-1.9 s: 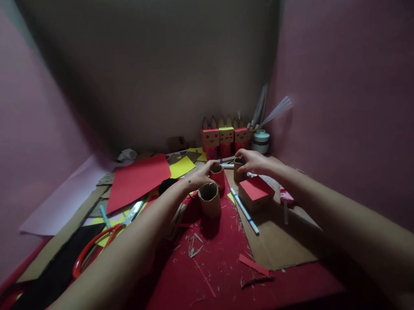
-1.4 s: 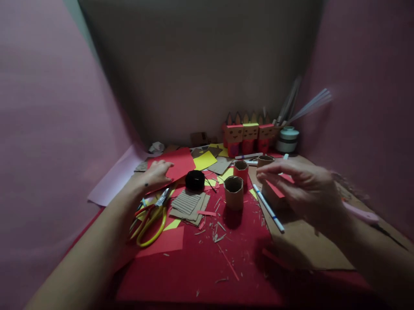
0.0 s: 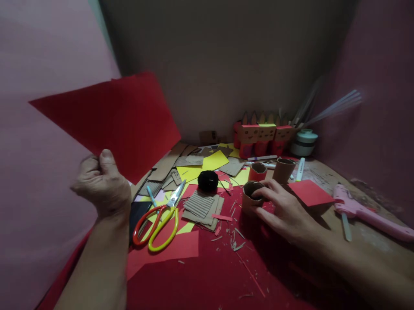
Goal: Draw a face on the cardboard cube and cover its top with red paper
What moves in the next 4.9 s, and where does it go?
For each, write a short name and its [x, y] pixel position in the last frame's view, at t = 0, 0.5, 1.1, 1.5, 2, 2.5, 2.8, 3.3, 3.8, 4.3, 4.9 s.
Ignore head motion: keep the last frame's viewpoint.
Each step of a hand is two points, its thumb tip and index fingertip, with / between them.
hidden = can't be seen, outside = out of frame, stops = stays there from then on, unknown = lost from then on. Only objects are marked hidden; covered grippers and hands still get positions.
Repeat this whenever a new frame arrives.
large red paper sheet: [115, 121] [193, 150] [217, 159] stops
creased rectangular cardboard piece: hidden hidden hidden hidden hidden hidden hidden hidden [159, 153] [154, 151] [161, 161]
long cardboard strip: [124, 206] [124, 206] [124, 206] [124, 206] [124, 206] [124, 206] [124, 206] [124, 206] [124, 206] [124, 206] [139, 183]
wide cardboard strip: [165, 165] [165, 165] [165, 165] [165, 165] [169, 158] [178, 156] [183, 154] [189, 159] stops
left hand: [107, 155]/[110, 175] [200, 167]/[198, 162] [165, 164]/[162, 159] [167, 176]/[164, 172] [171, 172]/[168, 168] unknown
right hand: [256, 203]/[254, 204] [256, 205]/[252, 202] [255, 207]/[251, 198] [255, 207]/[251, 198] [255, 207]/[251, 197] [256, 204]/[251, 197] [255, 205]/[251, 196] [256, 206]/[251, 197] [256, 207]/[251, 197] [256, 206]/[253, 190] [256, 210]/[260, 176]

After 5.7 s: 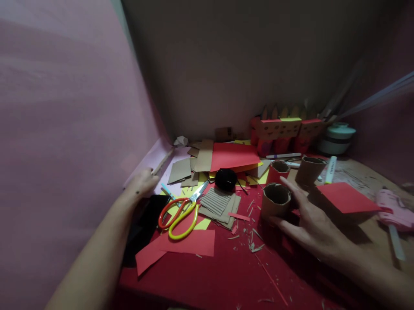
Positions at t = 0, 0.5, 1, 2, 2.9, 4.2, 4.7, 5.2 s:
creased rectangular cardboard piece: [180, 170] [180, 170] [180, 170] hidden [176, 161] [154, 221] hidden hidden
left hand: [163, 174]/[159, 173] outside unknown
right hand: [275, 212]/[279, 178] [274, 210]/[277, 177] [272, 213]/[277, 176] [274, 215]/[273, 180] [272, 214]/[272, 181] [271, 214]/[271, 179] [269, 219]/[271, 179] [271, 216]/[267, 188]

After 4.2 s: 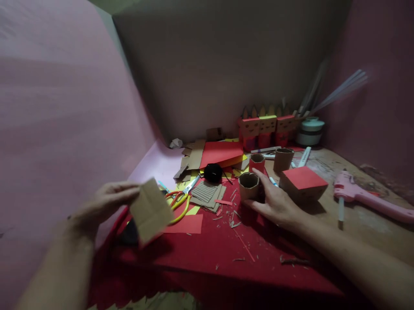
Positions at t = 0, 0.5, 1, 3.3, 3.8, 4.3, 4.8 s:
large red paper sheet: [220, 153] [220, 153] [220, 153] [191, 153] stops
left hand: [143, 192]/[138, 187] [175, 181]/[172, 178] unknown
right hand: [248, 198]/[250, 170] [246, 202]/[249, 169] [246, 199]/[245, 177] [247, 199]/[246, 178] [248, 194]/[245, 178] [247, 198]/[241, 177] [246, 200]/[245, 179]

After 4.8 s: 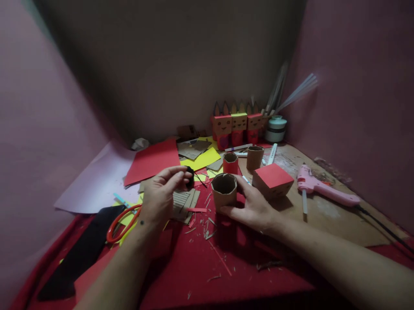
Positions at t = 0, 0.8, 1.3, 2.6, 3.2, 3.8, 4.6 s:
large red paper sheet: [154, 161] [154, 149] [188, 199] [192, 212] [199, 209] [200, 209] [188, 214]
wide brown cardboard tube: [224, 193] [221, 197] [240, 178] [236, 186] [241, 180] [245, 178] [233, 193]
left hand: [184, 171]/[186, 169] [150, 163]/[146, 159] [181, 253]/[190, 238] [142, 266]/[150, 242] [156, 239]/[147, 221] [160, 242]/[148, 223] [151, 243]/[145, 231]
right hand: [220, 208]/[218, 183] [220, 210]/[216, 188] [244, 177]/[230, 165] [238, 186]/[230, 171] [243, 180]/[235, 170] [253, 176]/[239, 171] [234, 193]/[227, 184]

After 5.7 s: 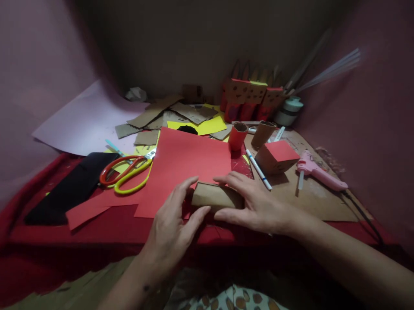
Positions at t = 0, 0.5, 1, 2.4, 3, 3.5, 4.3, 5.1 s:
large red paper sheet: [188, 171] [188, 171] [188, 171] [190, 170] [196, 168] [200, 169] stops
wide brown cardboard tube: [217, 197] [207, 195] [205, 194] [206, 197] [212, 196] stops
left hand: [204, 205]/[197, 181] [195, 205]/[194, 187] [193, 205]/[187, 177] [194, 206]/[189, 183] [198, 203]/[194, 186] [199, 206]/[192, 189] [199, 206]/[191, 188] [197, 206]/[191, 182]
right hand: [214, 211]/[212, 183] [240, 190]/[240, 183] [246, 198]/[241, 196] [229, 202]/[225, 190] [231, 202]/[217, 190] [237, 204]/[231, 196] [231, 200]/[230, 194] [227, 199]/[222, 191]

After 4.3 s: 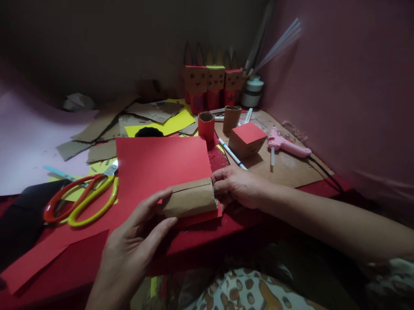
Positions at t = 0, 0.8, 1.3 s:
wide brown cardboard tube: [189, 199] [191, 198] [204, 192]
left hand: [176, 213]/[167, 196] [175, 214]/[165, 190] [131, 233]/[125, 219]
right hand: [210, 196]/[208, 190] [206, 197]/[199, 190] [201, 191]/[197, 176]

